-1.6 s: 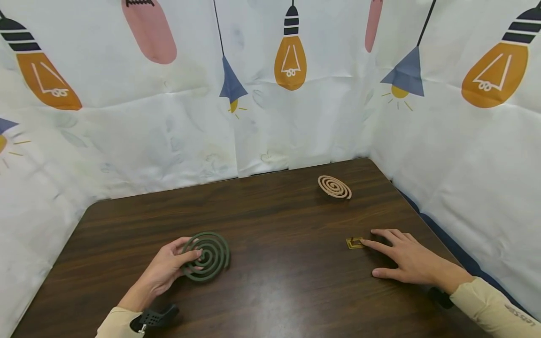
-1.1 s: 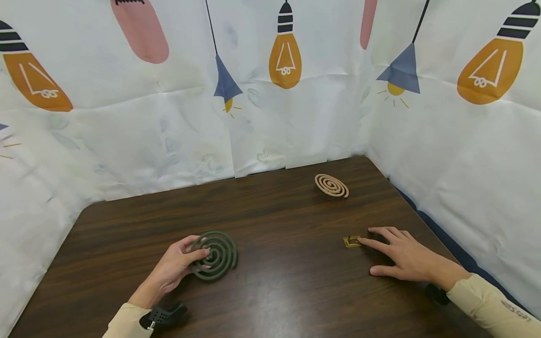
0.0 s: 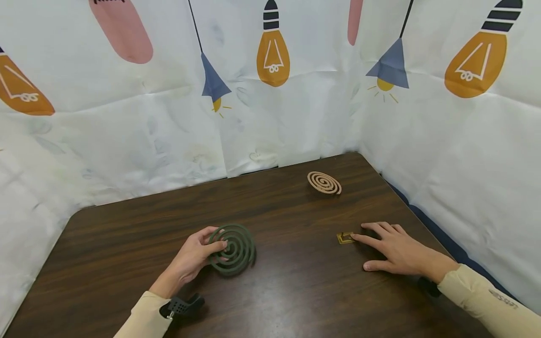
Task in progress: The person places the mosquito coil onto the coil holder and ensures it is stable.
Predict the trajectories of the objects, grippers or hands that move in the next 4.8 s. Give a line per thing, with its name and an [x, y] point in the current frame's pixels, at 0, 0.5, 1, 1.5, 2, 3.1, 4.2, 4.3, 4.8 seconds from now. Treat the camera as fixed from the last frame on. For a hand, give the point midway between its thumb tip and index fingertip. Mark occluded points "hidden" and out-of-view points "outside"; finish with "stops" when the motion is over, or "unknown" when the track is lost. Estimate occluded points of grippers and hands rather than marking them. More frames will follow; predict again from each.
dark green mosquito coil: [232, 250] [248, 247] [260, 245] [272, 243] [288, 242] [315, 235] [332, 234] [334, 234] [340, 235]
left hand: [217, 241] [236, 238] [247, 236] [260, 233] [275, 232] [302, 227] [318, 228] [320, 228] [326, 229]

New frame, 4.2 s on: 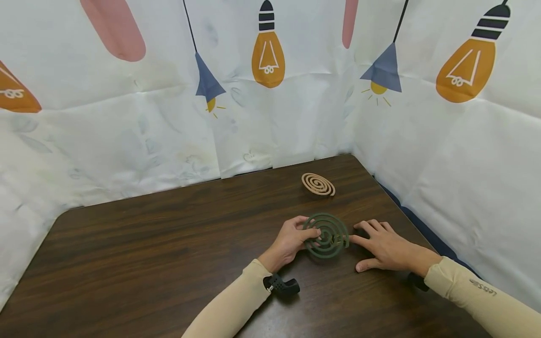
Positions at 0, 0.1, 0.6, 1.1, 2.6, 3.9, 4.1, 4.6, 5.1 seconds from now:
dark green mosquito coil: [325, 236] [328, 236] [333, 236] stops
left hand: [312, 230] [314, 230] [319, 230] stops

